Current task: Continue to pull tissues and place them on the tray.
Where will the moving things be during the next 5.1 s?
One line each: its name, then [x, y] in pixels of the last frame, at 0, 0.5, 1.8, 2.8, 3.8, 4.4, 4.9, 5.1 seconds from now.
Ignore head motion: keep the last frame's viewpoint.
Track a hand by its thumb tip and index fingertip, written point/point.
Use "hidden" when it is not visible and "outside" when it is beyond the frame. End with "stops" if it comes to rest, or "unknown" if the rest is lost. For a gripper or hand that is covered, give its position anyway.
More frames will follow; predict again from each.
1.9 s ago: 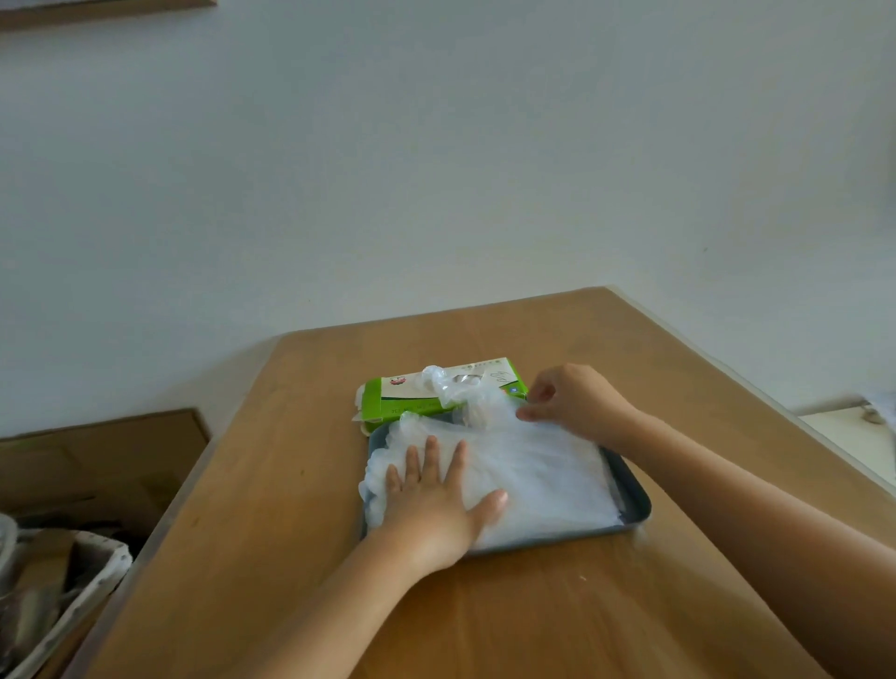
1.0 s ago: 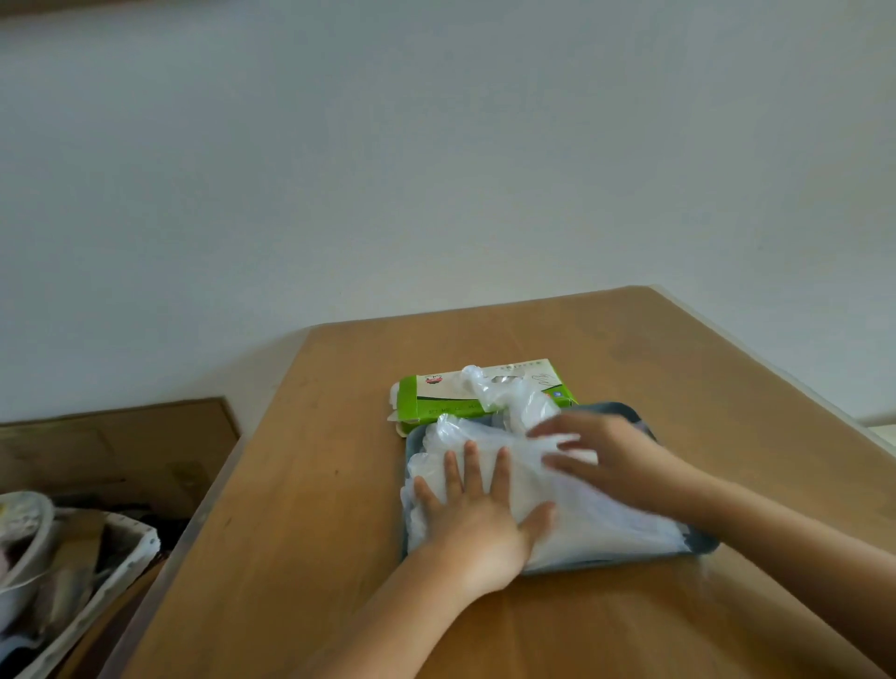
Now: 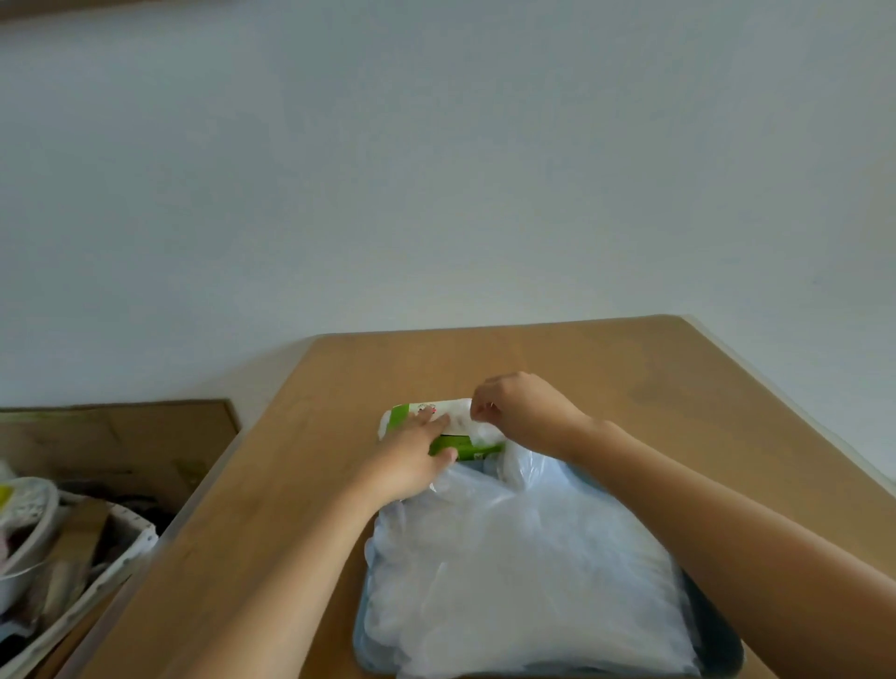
green and white glove box: [462, 427] [477, 429] [490, 432] [490, 432] [504, 428] [500, 409] [491, 417] [491, 417]
clear plastic glove: [484, 426] [483, 405] [465, 390] [477, 395] [482, 377] [452, 318] [535, 376] [546, 384]
left hand: [455, 444]/[449, 408] [452, 437]/[447, 409] [434, 389]/[446, 397] [448, 396]/[435, 374] [489, 446]/[447, 365] [501, 425]/[442, 388] [540, 327]/[487, 244] [482, 336]/[502, 342]
right hand: [480, 405]/[473, 412] [488, 377]/[471, 374] [485, 375]/[481, 379] [461, 369]/[480, 389] [494, 351]/[483, 353] [444, 265]/[436, 283] [452, 280]/[493, 290] [460, 261]/[504, 303]

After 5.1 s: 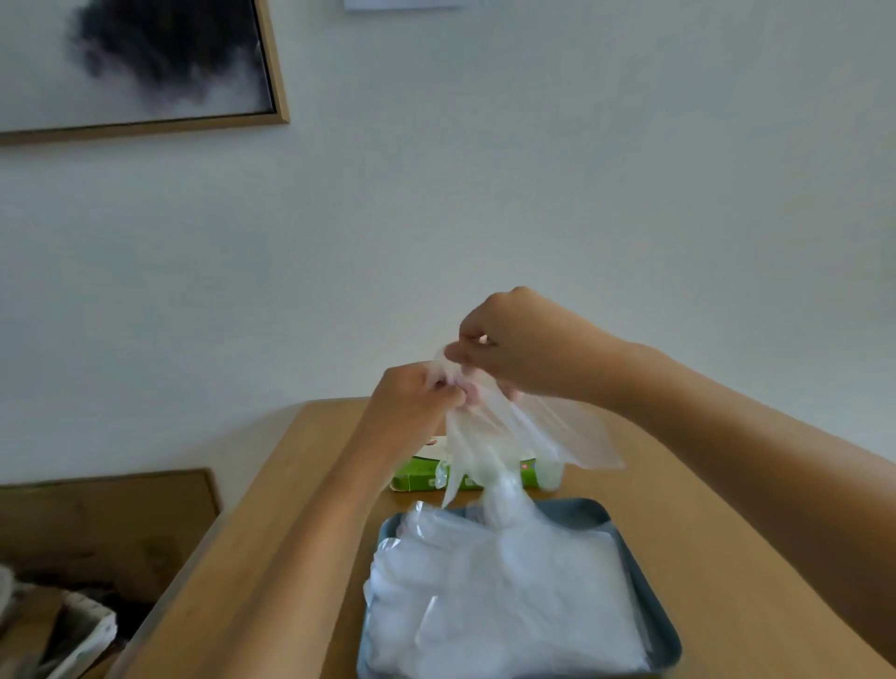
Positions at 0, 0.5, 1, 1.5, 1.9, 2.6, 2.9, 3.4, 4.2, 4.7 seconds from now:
clear plastic glove: [511, 427] [501, 555] [503, 592] [516, 594] [518, 594] [514, 601] [506, 596] [506, 596] [506, 596] hidden
clear plastic glove: [474, 450] [474, 450] [474, 450] [474, 450] [474, 450] [474, 450] [474, 450] [455, 458] [532, 443] [493, 537]
left hand: [463, 395]/[478, 399] [453, 518]/[447, 526] [442, 516]/[445, 506] [546, 600]/[554, 569] [539, 610]/[531, 533] [538, 627]/[485, 512] [466, 579]/[431, 532] [440, 464]/[438, 441] [522, 421]/[518, 428] [462, 484]/[466, 501]
right hand: [447, 340]/[479, 369] [532, 467]/[562, 497] [542, 526]/[559, 543] [530, 521]/[499, 468] [539, 484]/[520, 459] [504, 556]/[483, 488] [485, 509]/[495, 497] [441, 454]/[438, 456] [497, 377]/[494, 396] [539, 463]/[549, 486]

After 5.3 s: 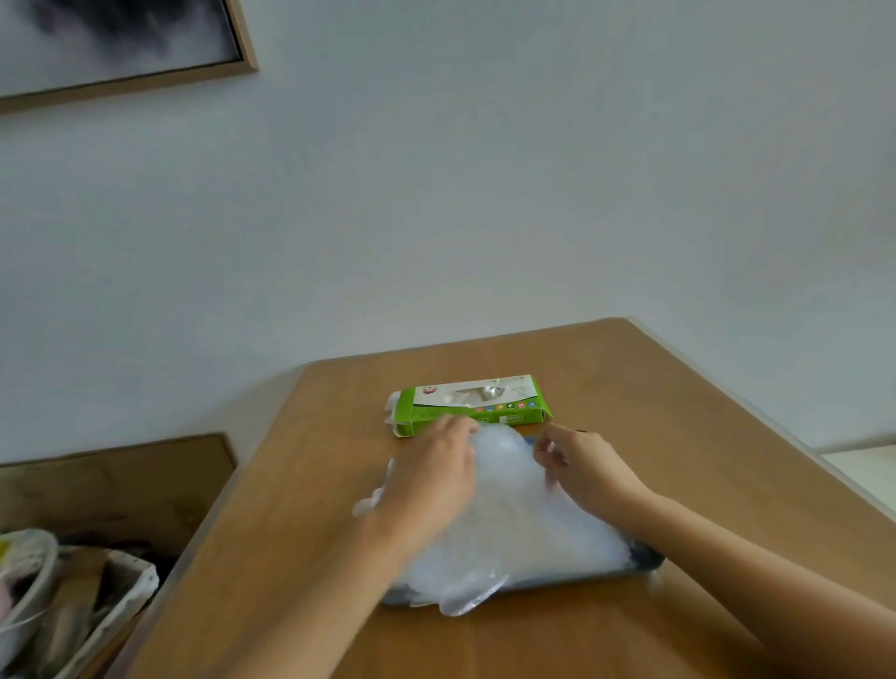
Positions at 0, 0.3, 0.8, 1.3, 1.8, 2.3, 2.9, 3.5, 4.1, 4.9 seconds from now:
left hand: [466, 434]/[475, 412] [534, 497]/[526, 454] [541, 511]/[503, 452] [533, 515]/[501, 461] [557, 510]/[518, 451] [537, 514]/[505, 460] [430, 464]/[393, 423] [453, 408]/[438, 383] stops
right hand: [549, 452]/[544, 461] [547, 450]/[548, 456] [546, 511]/[528, 445] [546, 517]/[535, 455] [555, 496]/[551, 463] [531, 524]/[509, 482] [521, 473]/[519, 453] [461, 406]/[447, 406] [468, 409]/[449, 401] [469, 374]/[472, 383]

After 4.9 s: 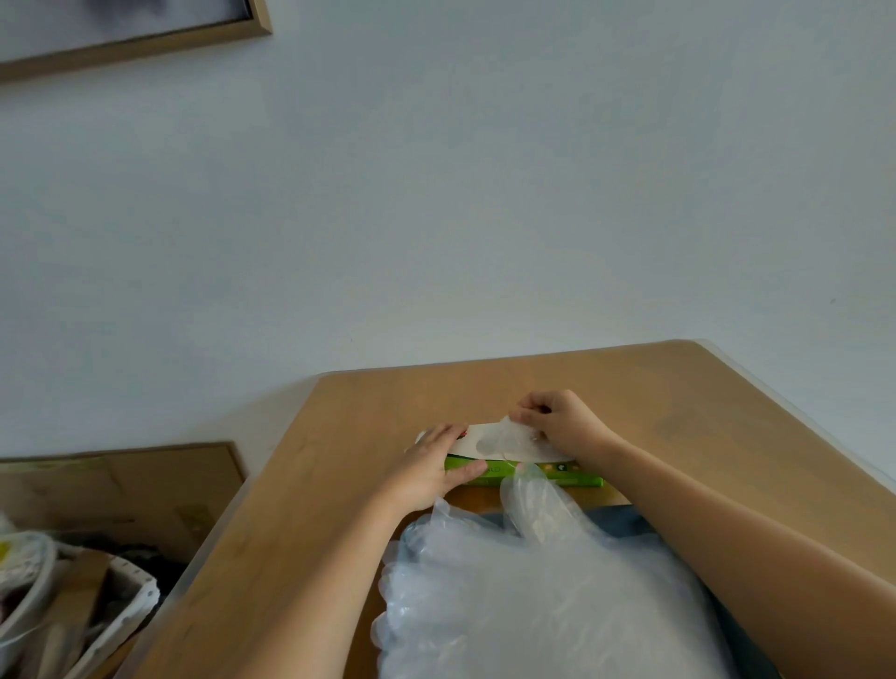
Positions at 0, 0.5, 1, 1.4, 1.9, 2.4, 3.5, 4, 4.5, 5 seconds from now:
clear plastic glove: [515, 435] [565, 404] [560, 538] [483, 566] [467, 576] [515, 598] [528, 592] [540, 618] [544, 609] [544, 609]
left hand: [487, 461]/[469, 423] [503, 444]/[472, 416] [541, 442]/[537, 464] [494, 469]/[483, 472] [455, 467]/[431, 519] [477, 606]/[433, 574] [624, 669]/[594, 564] outside/[490, 529] [452, 446]/[445, 421] [466, 452]/[467, 428]
right hand: [509, 411]/[512, 423] [572, 332]/[572, 352] [554, 453]/[535, 456] outside/[498, 562] [527, 663]/[518, 647] [633, 552]/[653, 619] [646, 617]/[645, 562] outside/[582, 580] [519, 439]/[495, 409] [506, 382]/[504, 389]

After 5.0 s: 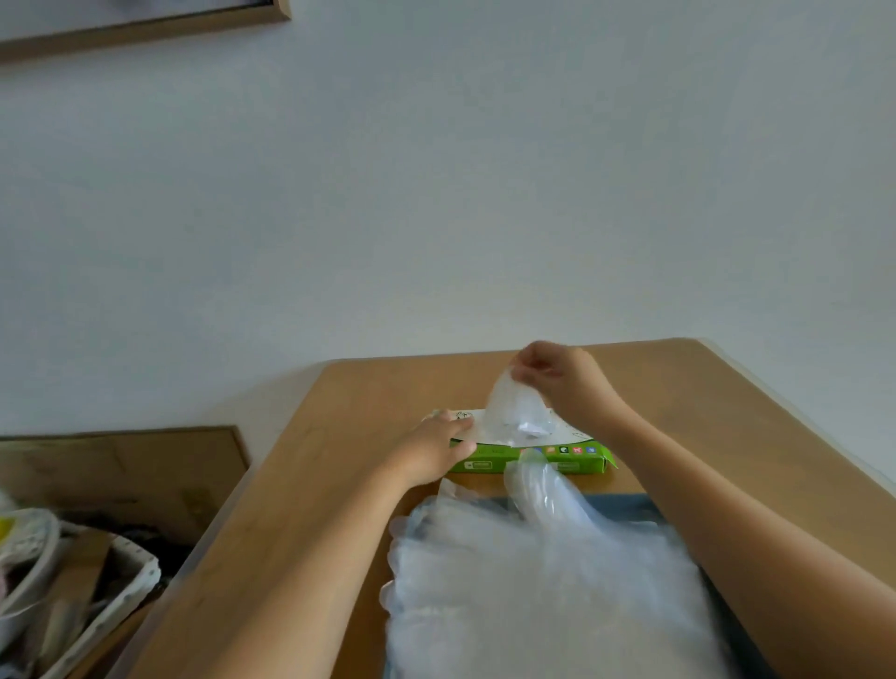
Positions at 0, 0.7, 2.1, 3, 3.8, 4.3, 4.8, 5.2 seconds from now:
clear plastic glove: [518, 410] [573, 501] [542, 574] [532, 569] [533, 582] [550, 580] stops
left hand: [472, 439]/[472, 416] [571, 465]/[551, 479] [457, 556]/[427, 574] [627, 640]/[597, 530] [507, 537]/[462, 459] [452, 439]/[456, 412] [459, 448]/[464, 423] [460, 450]/[465, 429]
right hand: [514, 371]/[512, 377] [592, 435]/[566, 445] [668, 555]/[698, 612] [627, 588]/[623, 560] [645, 660]/[597, 551] [508, 434]/[486, 421] [506, 416]/[507, 414] [538, 371]/[536, 376]

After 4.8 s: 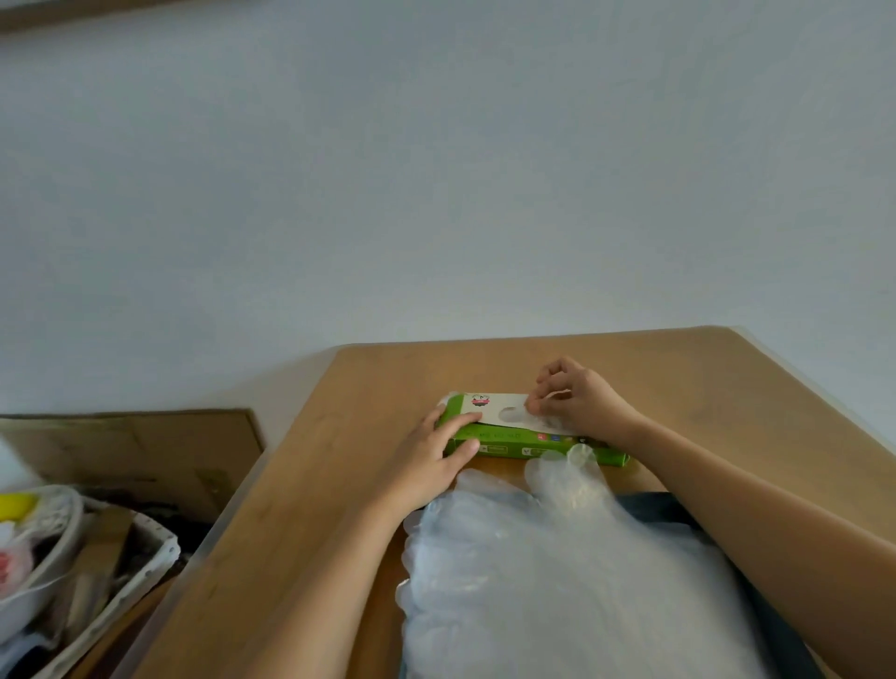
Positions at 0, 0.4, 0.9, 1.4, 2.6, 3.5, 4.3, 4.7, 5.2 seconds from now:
green and white glove box: [529, 428] [536, 428] [534, 429] [546, 428] [564, 435] [543, 432] [569, 462] stops
clear plastic glove: [535, 413] [545, 410] [537, 422] [561, 379] [622, 389] [582, 394] [719, 442] [623, 505] [532, 479]
left hand: [476, 439]/[482, 413] [478, 441]/[483, 420] [476, 445]/[477, 437] [486, 449]/[486, 421] [597, 394]/[588, 392] [574, 405]/[548, 405] [828, 525]/[757, 398] [635, 509]/[630, 443] [519, 541]/[552, 471]
right hand: [527, 407]/[527, 405] [562, 360]/[560, 365] [516, 430]/[511, 425] [573, 341]/[577, 354] [633, 410]/[631, 401] [612, 400]/[659, 422] [668, 356]/[688, 404] [678, 559]/[654, 330] [568, 553]/[570, 435]

